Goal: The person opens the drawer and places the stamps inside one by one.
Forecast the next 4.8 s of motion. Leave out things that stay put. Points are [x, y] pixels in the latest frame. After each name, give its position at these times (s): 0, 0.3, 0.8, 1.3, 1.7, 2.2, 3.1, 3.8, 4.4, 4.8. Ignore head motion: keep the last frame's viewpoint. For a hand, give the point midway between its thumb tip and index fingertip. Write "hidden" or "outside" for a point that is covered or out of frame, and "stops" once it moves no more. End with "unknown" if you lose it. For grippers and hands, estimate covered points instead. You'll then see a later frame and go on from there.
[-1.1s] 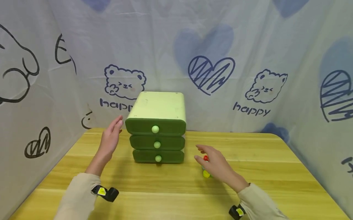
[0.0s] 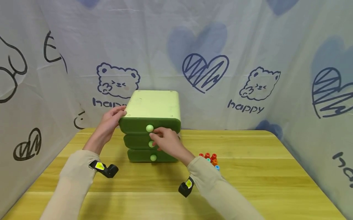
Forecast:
dark green top drawer with round knob: [150, 125] [150, 125] [150, 125] [149, 127] [148, 129] [148, 133] [147, 140] [147, 144] [147, 147] [147, 147]
right hand: [150, 132] [148, 131] [147, 131] [146, 134] [146, 137] [145, 141] [145, 149] [146, 153] [176, 149] [203, 143]

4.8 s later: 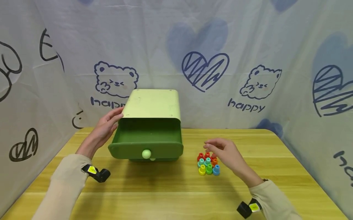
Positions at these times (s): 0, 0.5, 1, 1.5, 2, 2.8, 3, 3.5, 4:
small blue stamp: [216, 170] [216, 170] [216, 171] [216, 171] [217, 169] [214, 149] [210, 145] [204, 136] [196, 130]
right hand: [202, 143] [213, 156] [213, 164] [213, 166] [213, 166] [210, 146] [207, 142] [200, 133] [194, 128]

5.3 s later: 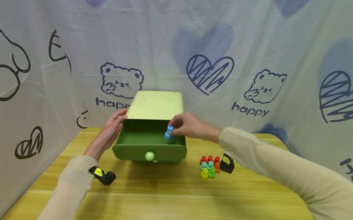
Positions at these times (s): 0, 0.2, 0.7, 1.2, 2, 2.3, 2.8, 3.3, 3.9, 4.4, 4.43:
small blue stamp: [169, 132] [166, 134] [163, 136] [163, 139] stops
right hand: [169, 131] [165, 132] [161, 135] [162, 135] [181, 127] [196, 138] [208, 154] [211, 163] [208, 168] stops

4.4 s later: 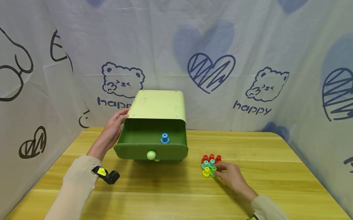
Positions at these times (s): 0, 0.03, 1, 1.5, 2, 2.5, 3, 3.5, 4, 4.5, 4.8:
small green stamp: [213, 172] [213, 172] [214, 159] [213, 151] [210, 143] [204, 136] [195, 128] [184, 124] [175, 129] [171, 134] [170, 136]
right hand: [210, 166] [210, 166] [211, 155] [210, 148] [206, 140] [201, 134] [193, 126] [183, 123] [174, 126] [169, 134] [168, 135]

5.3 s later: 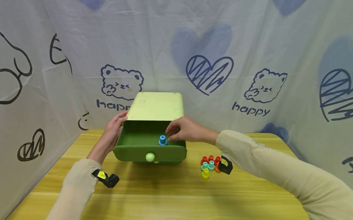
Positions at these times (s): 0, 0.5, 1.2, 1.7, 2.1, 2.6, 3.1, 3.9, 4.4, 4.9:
small yellow stamp: [206, 174] [206, 174] [206, 174] [206, 174] [206, 174] [206, 174] [205, 174] [205, 171] [207, 159] [204, 151]
right hand: [167, 137] [172, 131] [191, 140] [204, 152] [205, 163] [204, 165] [203, 168] [203, 166] [205, 155] [202, 147]

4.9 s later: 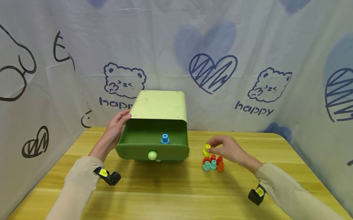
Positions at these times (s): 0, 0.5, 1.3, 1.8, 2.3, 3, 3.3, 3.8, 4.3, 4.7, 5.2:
small yellow stamp: [207, 150] [206, 143] [199, 128] [189, 127] [176, 130] [174, 133] [174, 134] [176, 141] stops
right hand: [204, 146] [203, 140] [196, 127] [186, 124] [175, 127] [172, 130] [172, 131] [173, 132] [176, 129] [185, 128] [186, 133]

